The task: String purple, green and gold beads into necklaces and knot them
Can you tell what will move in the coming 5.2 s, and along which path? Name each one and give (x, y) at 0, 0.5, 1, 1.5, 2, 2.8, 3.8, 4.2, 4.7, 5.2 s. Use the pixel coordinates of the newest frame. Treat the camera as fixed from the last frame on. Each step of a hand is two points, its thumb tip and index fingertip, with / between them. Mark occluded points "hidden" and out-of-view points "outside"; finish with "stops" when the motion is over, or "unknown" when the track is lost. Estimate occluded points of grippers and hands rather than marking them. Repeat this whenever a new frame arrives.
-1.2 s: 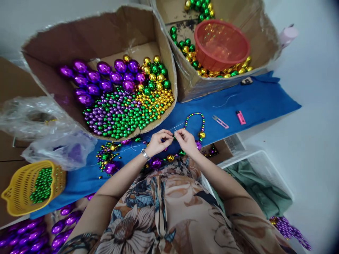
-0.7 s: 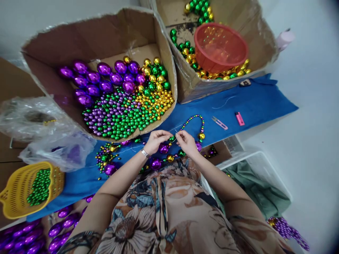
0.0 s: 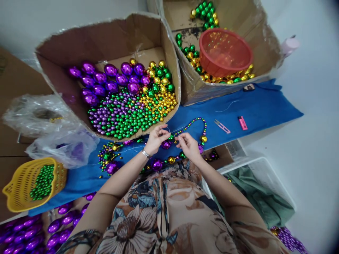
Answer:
left hand: (172, 134)/(169, 127) (169, 133)/(167, 126) (171, 134)/(171, 134) (170, 139)/(169, 139) (170, 138)/(169, 139) (169, 139)/(168, 138) (168, 144)/(169, 144) stops
right hand: (179, 137)/(179, 139) (173, 141)/(173, 144) (177, 139)/(176, 141) (176, 140)/(176, 135) (171, 143)/(171, 135) (170, 144)/(170, 136) (170, 141)/(169, 141) (170, 141)/(169, 142) (172, 141)/(170, 136) (169, 140)/(169, 138)

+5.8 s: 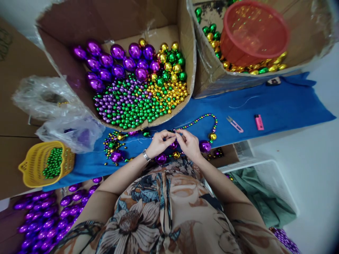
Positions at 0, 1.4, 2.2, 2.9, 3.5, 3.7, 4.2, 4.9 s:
pink lighter: (259, 122) (259, 122) (258, 120) hidden hidden hidden (185, 134) (183, 137)
right hand: (176, 134)/(175, 132) (184, 135)/(181, 134) (256, 121)/(260, 119) (184, 128)/(187, 137) (181, 129)/(186, 137) (182, 128)/(183, 135) (179, 134)/(179, 134) (177, 140)/(181, 140)

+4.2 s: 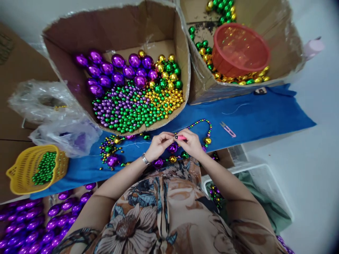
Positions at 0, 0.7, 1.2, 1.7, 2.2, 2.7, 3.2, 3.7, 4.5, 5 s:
purple, green and gold bead necklace: (173, 147) (171, 149) (171, 150) (167, 148) (161, 151) (157, 154) (155, 155) stops
pink lighter: (181, 138) (179, 141) (178, 141) (222, 124) (220, 127) stops
left hand: (174, 140)/(174, 141) (171, 143)/(172, 144) (170, 145)/(172, 145) (139, 147)/(143, 143) (142, 154)/(146, 152) (134, 145)/(137, 137) (138, 151)/(143, 142) (123, 146)/(127, 142) (130, 146)/(133, 141) (127, 144)/(132, 140)
right hand: (176, 138)/(176, 139) (174, 144)/(178, 144) (176, 144)/(176, 138) (222, 121)/(224, 116) (150, 144)/(145, 139) (150, 145)/(145, 143) (150, 149)/(147, 147) (141, 151)/(136, 145) (143, 153)/(136, 150) (142, 153)/(135, 149)

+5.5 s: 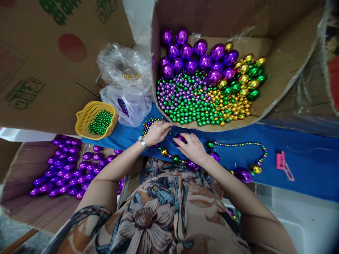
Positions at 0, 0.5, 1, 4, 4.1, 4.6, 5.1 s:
purple, green and gold bead necklace: (190, 155) (190, 155) (191, 151) (246, 186) (241, 179) (228, 165) (237, 170)
left hand: (170, 129)/(173, 126) (171, 129)/(171, 122) (169, 126)/(168, 128) (236, 139)/(224, 140) (239, 135)/(225, 136) (240, 137)/(231, 136) (242, 151)/(245, 151)
right hand: (179, 146)/(174, 139) (177, 135)/(176, 125) (179, 121)/(176, 117) (136, 128)/(98, 117) (237, 113)/(209, 101) (256, 134)/(245, 136) (262, 131)/(238, 126)

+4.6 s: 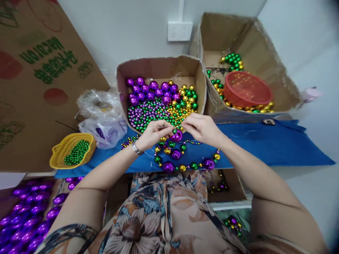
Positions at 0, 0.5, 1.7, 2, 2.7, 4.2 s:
purple, green and gold bead necklace: (177, 150) (179, 150) (172, 148) (176, 150) (172, 148) (177, 138)
left hand: (175, 129)/(174, 131) (176, 136)/(179, 136) (171, 129)/(170, 128) (173, 133)/(179, 133) (160, 128)/(159, 130) (171, 101)/(168, 105)
right hand: (182, 125)/(182, 129) (182, 122)/(174, 123) (174, 148)/(178, 149) (173, 124)/(169, 128) (182, 126)/(183, 133) (181, 112)/(182, 115)

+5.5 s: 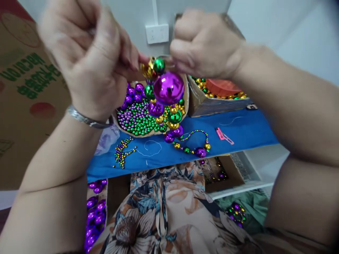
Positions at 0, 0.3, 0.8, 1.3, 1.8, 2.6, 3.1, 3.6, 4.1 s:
purple, green and gold bead necklace: (172, 109) (170, 121) (167, 128) (166, 132) (165, 127) (167, 135) (174, 132) (176, 142) (177, 143)
left hand: (116, 20)/(108, 31) (138, 63)/(129, 74) (157, 87)/(153, 95) (166, 95)/(163, 99) (159, 71)/(155, 80) (149, 103)/(146, 108) (164, 108)/(157, 112) (172, 111)/(171, 115) (172, 112)/(170, 115)
right hand: (170, 66)/(192, 60) (168, 83)/(183, 86) (171, 100)/(177, 100) (164, 115)/(175, 105) (176, 102)/(175, 106) (161, 120)/(157, 110) (170, 112)/(168, 103) (180, 109)/(177, 106) (187, 101)/(189, 108)

